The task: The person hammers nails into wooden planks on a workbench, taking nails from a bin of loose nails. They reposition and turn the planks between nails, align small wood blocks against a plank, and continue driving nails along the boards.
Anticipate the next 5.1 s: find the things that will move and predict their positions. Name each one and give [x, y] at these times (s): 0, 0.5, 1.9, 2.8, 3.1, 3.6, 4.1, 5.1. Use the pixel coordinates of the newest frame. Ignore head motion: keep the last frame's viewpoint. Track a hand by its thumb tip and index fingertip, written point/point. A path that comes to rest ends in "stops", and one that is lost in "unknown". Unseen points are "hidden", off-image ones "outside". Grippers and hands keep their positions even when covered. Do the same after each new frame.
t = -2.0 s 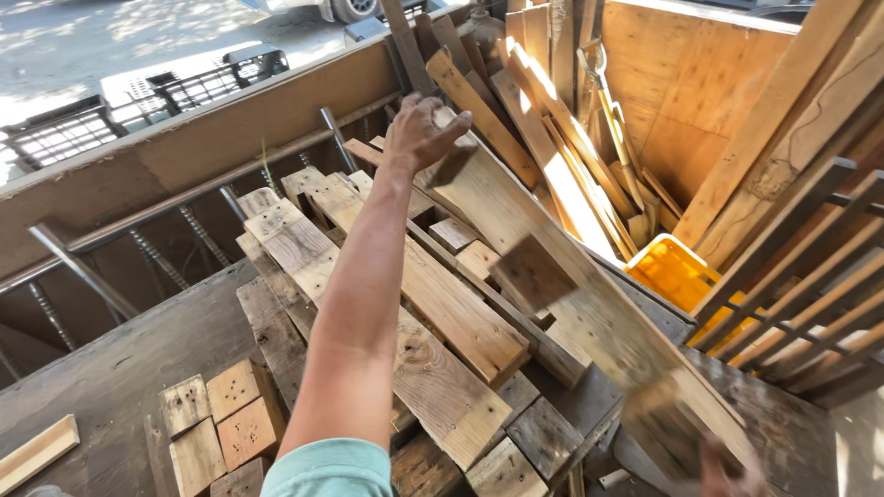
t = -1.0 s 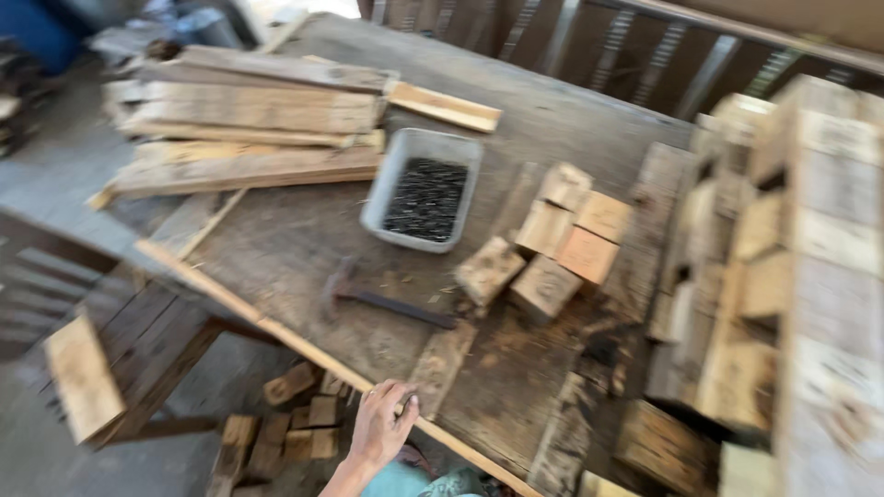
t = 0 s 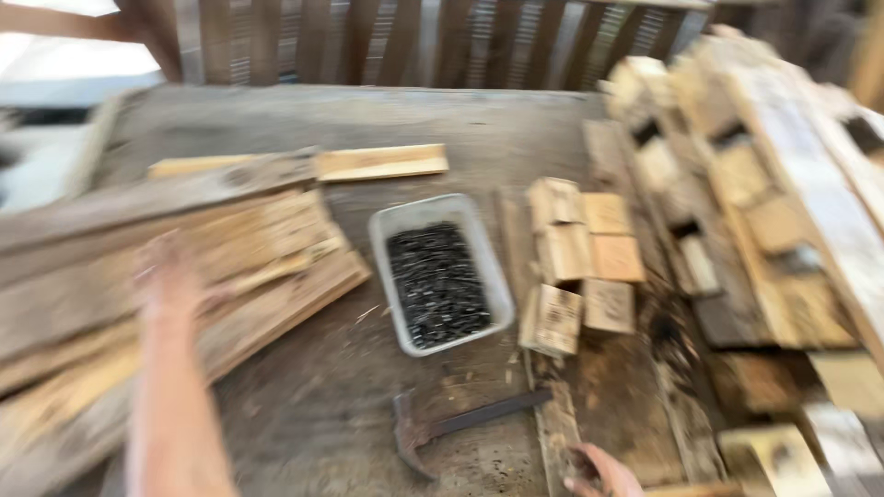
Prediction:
pale yellow wood block: [605, 214] [605, 214] [607, 214] [648, 298] [660, 314] [678, 336] [734, 405] [661, 468]
orange wood block: [616, 258] [616, 258] [616, 258] [636, 352] [645, 360] [653, 376] [667, 432] [532, 478]
gray-brown wood block: [608, 305] [608, 305] [608, 305] [630, 407] [628, 416] [600, 425] [579, 458] outside
left hand: [242, 290]/[174, 214] [242, 287]/[194, 218] [607, 355]/[562, 339] [632, 439]/[591, 428] [684, 436]/[607, 370] [660, 430]/[619, 354] [638, 495]/[642, 411] outside/[433, 457]
right hand: [554, 461]/[559, 422] [564, 461]/[577, 433] [594, 209]/[624, 171] [632, 300]/[648, 268] [625, 307]/[646, 275] [655, 354]/[681, 291] [720, 426]/[747, 383] outside/[647, 436]

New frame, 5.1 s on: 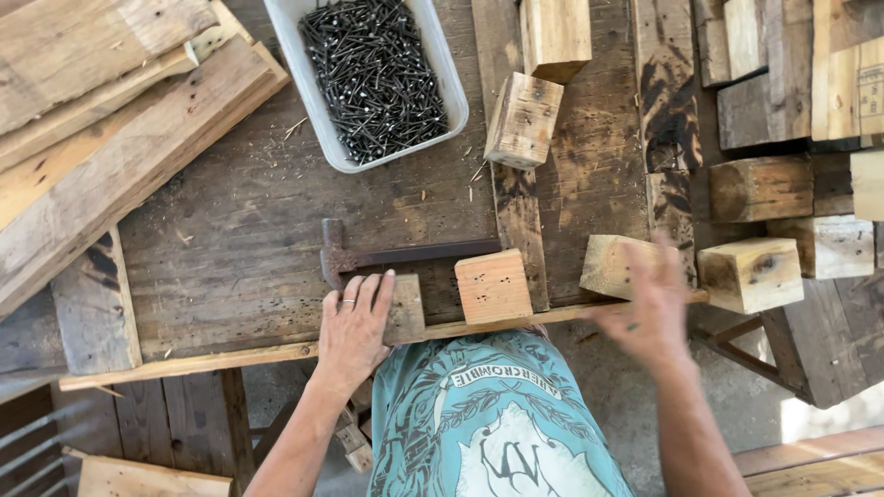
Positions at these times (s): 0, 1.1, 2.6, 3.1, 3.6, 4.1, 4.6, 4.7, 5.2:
pale yellow wood block: [615, 266] [615, 266] [615, 266] [615, 266] [615, 266] [584, 286] [454, 308] [448, 298] [444, 287]
orange wood block: [493, 286] [481, 292] [376, 294] [368, 293] [369, 298] [312, 300] [304, 303] [301, 305] [352, 306]
gray-brown wood block: [398, 308] [397, 297] [433, 289] [422, 293] [423, 296] [406, 300] [398, 309] [396, 303] [392, 295]
left hand: [384, 345]/[387, 271] [384, 340]/[364, 260] [352, 337]/[361, 269] [371, 335]/[360, 256] [371, 338]/[354, 259] [391, 341]/[386, 268] [384, 344]/[377, 271] [384, 342]/[375, 268] [375, 350]/[346, 258]
right hand: [583, 318]/[618, 242] [475, 341]/[512, 259] [449, 323]/[453, 249] [439, 327]/[439, 258] [463, 343]/[472, 254] [589, 322]/[620, 251] [480, 334]/[472, 265] [483, 323]/[466, 254] [471, 318]/[459, 235]

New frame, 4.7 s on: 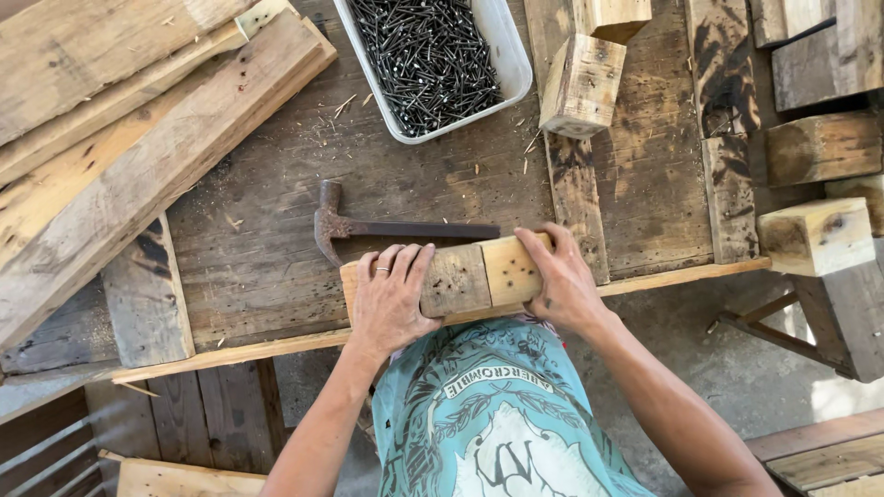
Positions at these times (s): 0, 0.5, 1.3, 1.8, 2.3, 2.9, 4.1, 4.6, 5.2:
pale yellow wood block: [514, 269] [512, 256] [511, 255] [684, 236] [702, 223] stops
orange wood block: [354, 287] [404, 287] [397, 283] [348, 280] [390, 285] [366, 300] [357, 288] stops
gray-brown wood block: [453, 280] [449, 272] [449, 272] [449, 272] [449, 272] [537, 271] [534, 261] stops
wide plank with pale ends: [83, 55] [83, 55] [83, 55] [83, 55] [83, 55] [83, 55] [83, 55] outside outside
left hand: [438, 323]/[430, 245] [429, 331]/[400, 236] [418, 324]/[384, 239] [432, 318]/[413, 242] [393, 323]/[387, 241] [361, 333]/[343, 251] [241, 227]/[207, 212] [131, 83]/outside [96, 92]/[106, 63]
right hand: [538, 300]/[521, 228] [526, 295]/[514, 208] [513, 298]/[512, 214] [694, 281]/[715, 204] [501, 309]/[509, 229] [563, 307]/[538, 239] [489, 183]/[483, 150] unknown

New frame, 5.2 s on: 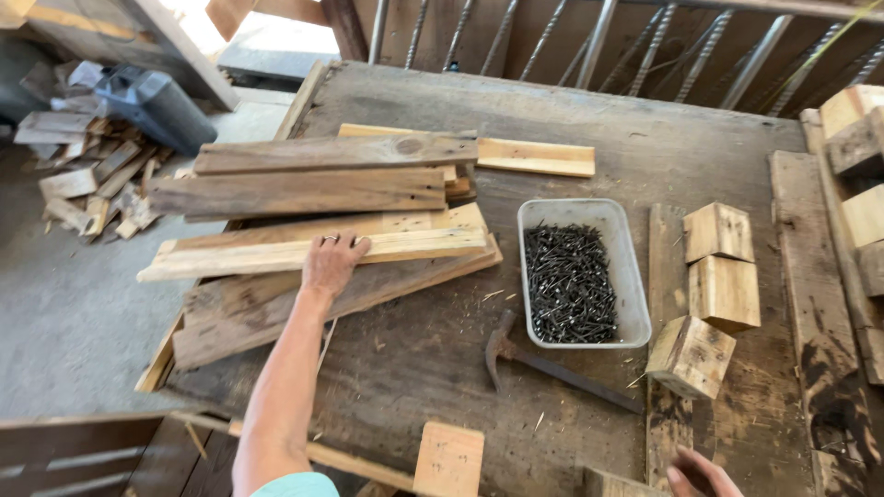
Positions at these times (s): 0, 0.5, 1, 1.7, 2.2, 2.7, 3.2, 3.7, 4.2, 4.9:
wide plank with pale ends: [318, 253] [334, 286] [483, 342] outside outside outside outside outside outside outside
left hand: [353, 244]/[369, 232] [407, 252]/[417, 239] [441, 260]/[454, 244] [438, 351]/[444, 328] [478, 458]/[470, 430] [502, 484]/outside outside outside outside outside
right hand: [666, 456]/[679, 439] [584, 386]/[576, 383] [601, 474]/[604, 447] outside/[773, 488] outside outside outside outside outside [576, 399]/[576, 375]

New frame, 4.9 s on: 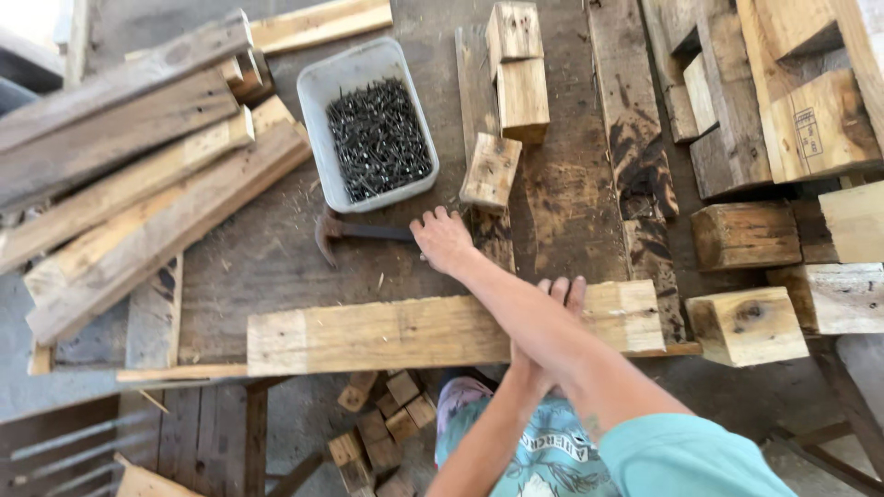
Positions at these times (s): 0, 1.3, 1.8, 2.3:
wide plank with pale ends: [453, 331] [416, 334] stops
claw hammer: [376, 232] [710, 376] [722, 395] [709, 383]
left hand: [590, 331]/[577, 279] [603, 366]/[597, 280] [603, 361]/[599, 278] [596, 360]/[594, 277]
right hand: [423, 250]/[418, 228] [703, 424]/[725, 404] [701, 422]/[719, 411] [687, 417]/[702, 400]

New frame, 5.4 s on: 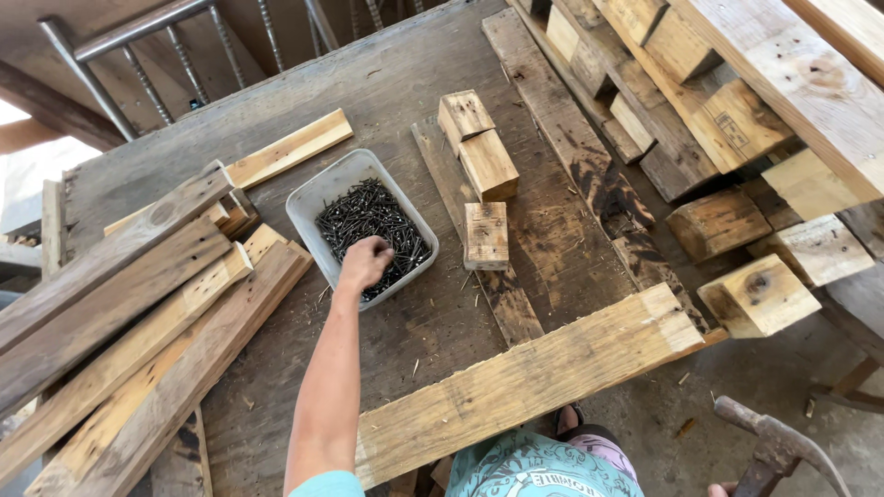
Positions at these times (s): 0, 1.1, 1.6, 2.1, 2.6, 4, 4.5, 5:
wide plank with pale ends: [518, 385] [518, 385] [518, 385] [518, 385] [518, 385] [524, 395] [531, 391] [534, 392]
claw hammer: hidden [811, 481] [744, 411] [761, 405] [803, 373] [785, 449] [718, 397] [712, 401]
dark metal nail: [387, 253] [610, 324] [626, 318] [636, 323] [647, 330] [633, 343] stops
left hand: [397, 244]/[390, 241] [598, 319]/[596, 314] [627, 321]/[618, 305] [640, 327]/[635, 318] [642, 334]/[644, 323] [593, 383]/[569, 296] stops

